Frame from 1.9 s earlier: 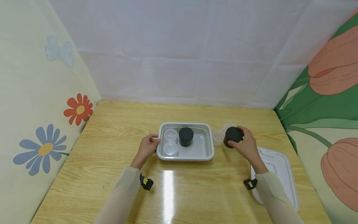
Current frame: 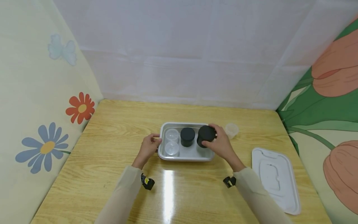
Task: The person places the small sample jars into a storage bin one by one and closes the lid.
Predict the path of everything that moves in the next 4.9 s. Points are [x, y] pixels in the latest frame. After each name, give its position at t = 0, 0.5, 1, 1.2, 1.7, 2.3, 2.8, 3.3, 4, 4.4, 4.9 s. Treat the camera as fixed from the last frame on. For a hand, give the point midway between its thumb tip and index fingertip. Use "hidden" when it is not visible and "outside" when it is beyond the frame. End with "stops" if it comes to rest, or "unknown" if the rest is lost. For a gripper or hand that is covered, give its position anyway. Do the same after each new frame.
black round jar: [206, 136] [200, 142] [195, 144] [194, 145] [189, 147] stops
right hand: [200, 133] [193, 140] [188, 143] [187, 144] [182, 145] [180, 147] [182, 147] [192, 139] [211, 132] [213, 132] [213, 136]

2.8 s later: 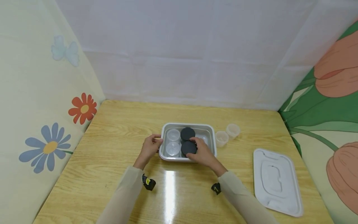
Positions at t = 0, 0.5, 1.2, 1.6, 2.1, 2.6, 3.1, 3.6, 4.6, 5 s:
small clear plastic jar: [222, 138] [222, 138] [222, 138] [222, 138] [222, 138] [223, 132] [221, 128] [211, 130] [202, 136] [201, 138]
right hand: [183, 147] [193, 140] [213, 133] [214, 133] [215, 136] [216, 130] [213, 126] [203, 128] [194, 135] [195, 135]

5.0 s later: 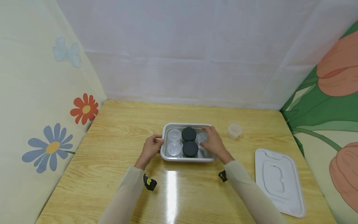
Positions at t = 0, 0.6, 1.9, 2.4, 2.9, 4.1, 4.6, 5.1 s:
small clear plastic jar: [234, 131] [234, 131] [236, 129] [235, 129] [233, 129] [221, 134] [212, 140] [207, 144]
right hand: [196, 135] [212, 129] [230, 128] [229, 129] [226, 128] [211, 132] [202, 138] [198, 142]

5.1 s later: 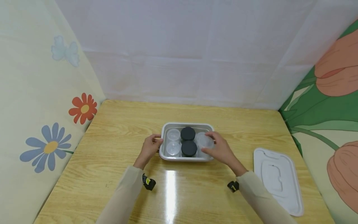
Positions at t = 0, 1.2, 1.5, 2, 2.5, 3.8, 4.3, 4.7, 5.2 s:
white plastic bin lid: [277, 180] [277, 180] [277, 180] [277, 180] [277, 180] [277, 180] [277, 180] [277, 180] [268, 181]
left hand: [157, 138] [156, 139] [156, 139] [156, 139] [151, 141] [184, 173] [200, 182] [205, 185] [213, 187]

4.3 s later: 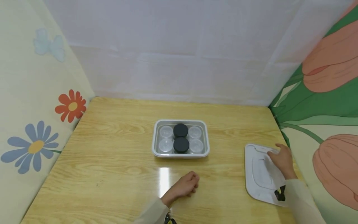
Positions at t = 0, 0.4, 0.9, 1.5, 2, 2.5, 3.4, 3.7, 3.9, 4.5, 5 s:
white plastic bin lid: [267, 174] [267, 174] [258, 175] [256, 176] [249, 174] [240, 170] [237, 163] [236, 162] [234, 161] [227, 158] [223, 155]
left hand: [193, 179] [198, 181] [206, 183] [230, 189] [221, 183] [211, 177] [205, 170] [203, 168] [199, 165] [191, 159] [185, 158]
right hand: [267, 148] [271, 155] [263, 155] [262, 155] [257, 153] [253, 150] [254, 142] [254, 139] [252, 138] [250, 137] [248, 133]

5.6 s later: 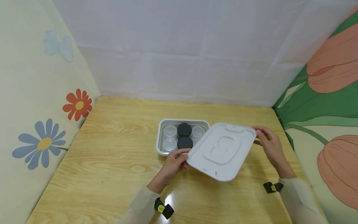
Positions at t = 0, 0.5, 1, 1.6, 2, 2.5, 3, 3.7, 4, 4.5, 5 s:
white plastic bin lid: [222, 150] [217, 147] [208, 141] [199, 132] [197, 132] [195, 132] [193, 136] [192, 135] [190, 133] [190, 120] [186, 121]
left hand: [184, 154] [179, 149] [168, 141] [159, 133] [156, 131] [152, 131] [149, 134] [148, 134] [146, 132] [149, 129] [148, 133]
right hand: [248, 129] [244, 129] [235, 127] [229, 123] [228, 124] [227, 126] [226, 126] [227, 125] [225, 124] [224, 112] [213, 108]

